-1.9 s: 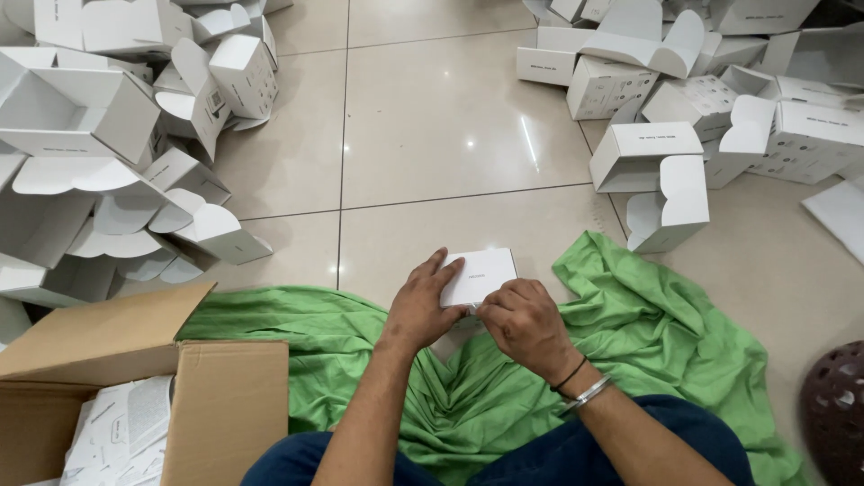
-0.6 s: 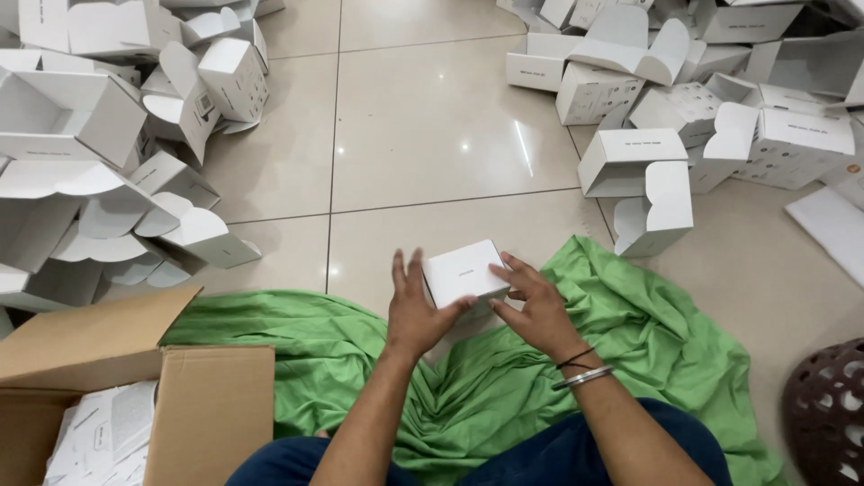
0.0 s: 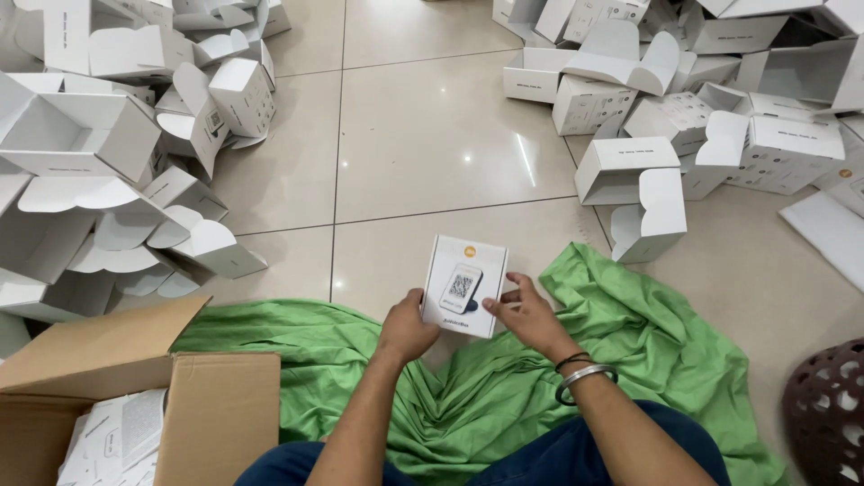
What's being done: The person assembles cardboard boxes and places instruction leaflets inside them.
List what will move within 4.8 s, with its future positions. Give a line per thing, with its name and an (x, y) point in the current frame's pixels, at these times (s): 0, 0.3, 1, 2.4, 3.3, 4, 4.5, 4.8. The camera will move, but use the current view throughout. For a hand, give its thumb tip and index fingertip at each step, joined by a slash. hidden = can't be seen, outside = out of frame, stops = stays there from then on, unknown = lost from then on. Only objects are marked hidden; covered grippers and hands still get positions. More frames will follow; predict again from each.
closed white printed product box: (464, 286) (463, 281) (429, 84) hidden hidden hidden hidden hidden
white box with open lid: (630, 192) (630, 192) (630, 192) (622, 157) (398, 276) (426, 305) (431, 297) (431, 297)
left hand: (432, 324)/(423, 294) (433, 325)/(421, 309) (409, 248)/(379, 240) (577, 321)/(559, 272) (411, 282)/(397, 266) (401, 317)/(356, 344) (189, 326)/(142, 301) outside
right hand: (490, 294)/(510, 273) (453, 337)/(453, 287) (433, 219)/(445, 178) (665, 211)/(684, 187) (370, 266)/(353, 222) (488, 314)/(497, 298) (192, 399)/(187, 378) outside

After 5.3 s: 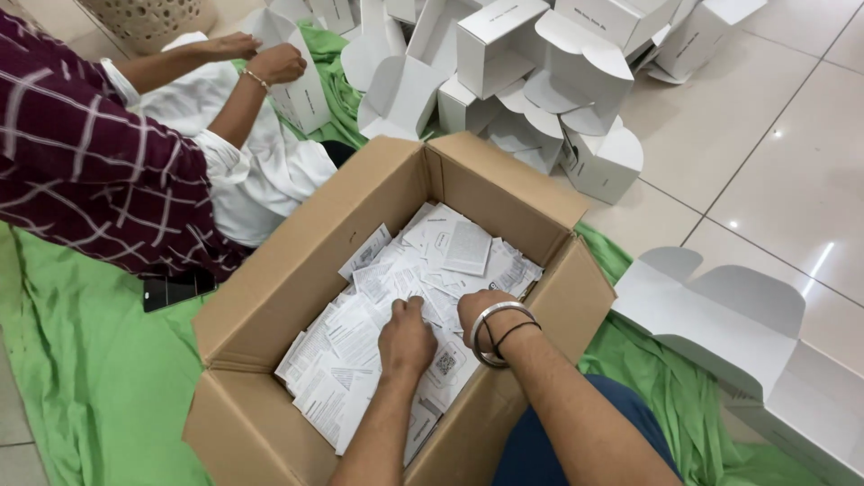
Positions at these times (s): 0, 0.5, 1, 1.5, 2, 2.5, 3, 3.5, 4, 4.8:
white leaflet with QR code: (444, 364) (444, 364) (444, 364) (444, 364) (411, 309) (403, 276) (386, 275) (399, 294) (415, 338) (415, 338)
white leaflet with QR code: hidden hidden hidden hidden hidden (428, 323) (438, 273) (453, 250) (456, 261) (493, 239)
white leaflet with Jio logo: hidden hidden hidden hidden (376, 419) (376, 419) (376, 419) (376, 419) (394, 367) (421, 287)
left hand: (429, 331)/(421, 305) (429, 335)/(426, 320) (448, 307)/(446, 295) (418, 297)/(426, 311) (400, 312)/(390, 316) (392, 278)/(401, 281) (375, 273)/(385, 274) (389, 279)/(389, 287) (435, 416)/(429, 350) (389, 298)/(401, 295)
right hand: (476, 335)/(476, 328) (461, 329)/(460, 314) (455, 323)/(456, 298) (462, 317)/(457, 289) (465, 323)/(462, 306) (441, 348)/(445, 329) (457, 280)/(449, 280) (473, 256)/(468, 257) (473, 270)/(468, 265) (517, 245)/(504, 236)

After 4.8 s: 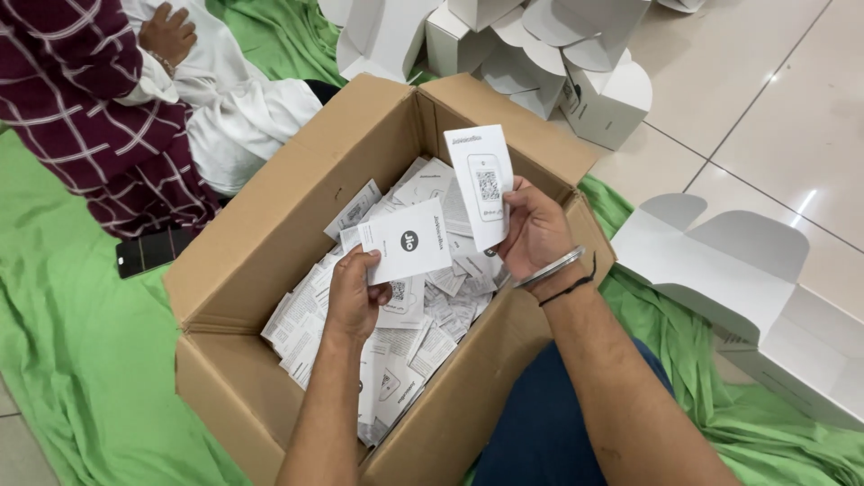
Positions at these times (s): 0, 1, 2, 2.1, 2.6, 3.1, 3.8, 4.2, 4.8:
white box with open lid: (769, 311) (769, 311) (769, 311) (769, 311) (769, 311) (769, 311) (779, 341) (773, 338) (756, 339)
white leaflet with QR code: (485, 186) (435, 234) (795, 317) (833, 344) outside outside (769, 352) (761, 367) (745, 361)
white leaflet with Jio logo: (408, 240) (430, 278) hidden hidden hidden hidden hidden hidden hidden
left hand: (373, 253)/(386, 250) (403, 238)/(414, 244) (793, 281)/(785, 289) (820, 299)/(816, 308) (812, 406)/(792, 390) (788, 355)/(802, 327) (736, 320)/(739, 299) (743, 312)/(748, 292) (745, 321)/(759, 286)
right hand: (511, 192)/(496, 182) (460, 232)/(455, 227) (810, 338)/(808, 321) (851, 365)/(849, 353) outside outside (807, 360)/(795, 344) (807, 366)/(785, 354) (771, 380)/(778, 334)

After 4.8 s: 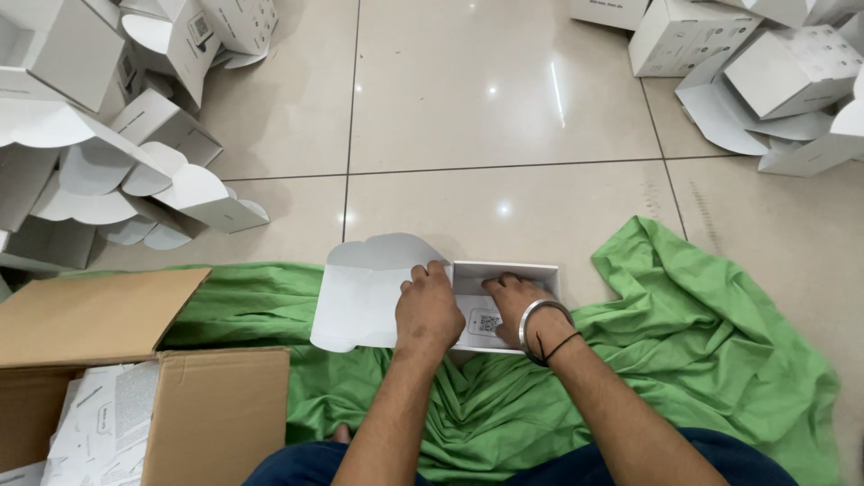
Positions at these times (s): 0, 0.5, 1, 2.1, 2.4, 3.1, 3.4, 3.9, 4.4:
ridged folded white cardboard insert: hidden hidden hidden outside outside outside (538, 318) (502, 290) (493, 307)
left hand: (444, 309)/(435, 271) (475, 261)/(469, 271) (622, 361)/(608, 369) outside unknown
right hand: (503, 331)/(487, 286) (487, 294)/(484, 278) (661, 440)/(655, 408) outside unknown

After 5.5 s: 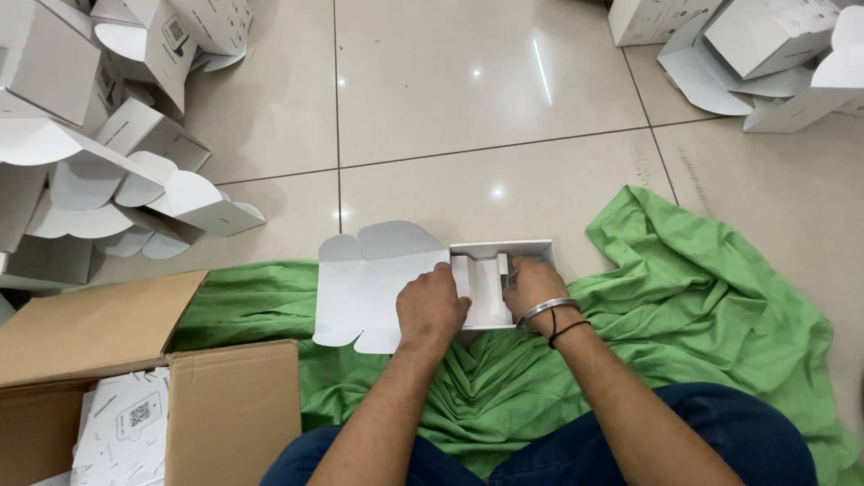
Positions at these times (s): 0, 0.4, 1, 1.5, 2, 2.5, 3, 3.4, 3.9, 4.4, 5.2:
white box with open lid: (473, 286) (467, 287) (454, 284) stops
ridged folded white cardboard insert: (482, 288) (474, 289) (492, 305) (492, 305) (492, 305) (492, 305) (492, 305) (492, 305) (492, 305) (492, 305) hidden
flat white cardboard insert with flaps: hidden hidden hidden hidden outside outside outside outside (460, 252) (493, 248) (481, 273)
left hand: (467, 301)/(445, 285) (465, 306)/(439, 286) (517, 270)/(489, 275) outside outside outside outside outside/(683, 463) (379, 278)/(441, 261) (430, 286)/(431, 277) (426, 265)/(430, 265)
right hand: (513, 287)/(511, 273) (501, 288)/(495, 264) (601, 288)/(603, 262) outside outside outside outside outside (502, 261)/(499, 234) (510, 241)/(511, 217) (496, 267)/(502, 223)

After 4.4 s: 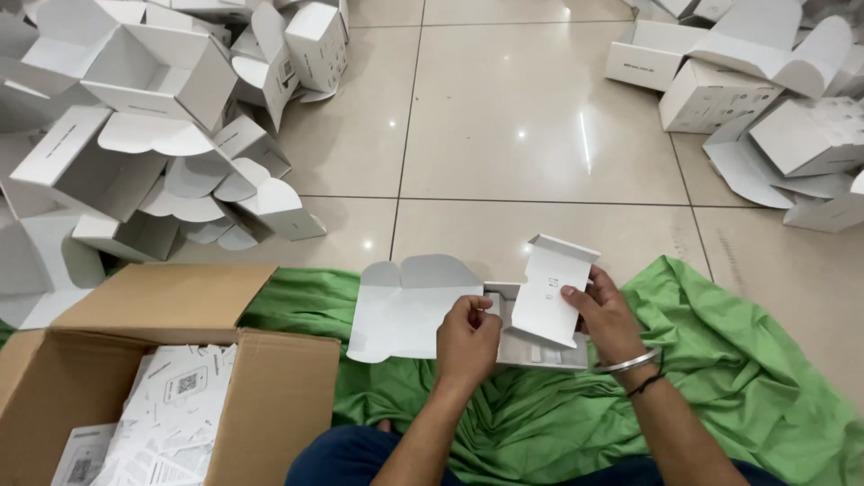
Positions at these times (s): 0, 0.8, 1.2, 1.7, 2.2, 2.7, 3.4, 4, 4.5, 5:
flat white cardboard insert with flaps: (553, 290) (544, 310) (527, 324) (519, 323) (538, 326) (545, 333) (529, 319) (527, 322) (520, 319) (510, 319)
left hand: (493, 315)/(493, 307) (493, 295)/(493, 296) (495, 301)/(491, 295) (499, 305)/(490, 278) (519, 321)/(509, 322) (528, 331)/(520, 328) (505, 319)/(499, 323) (511, 361)/(497, 324) (500, 350)/(481, 318) (489, 329)/(468, 312)
right hand: (570, 288)/(572, 267) (556, 308)/(564, 269) (541, 318)/(546, 282) (528, 318)/(540, 297) (547, 299)/(565, 273) (556, 295)/(549, 284) (534, 326)/(538, 306) (545, 362)/(552, 312) (524, 346)/(535, 299) (520, 330)/(530, 311)

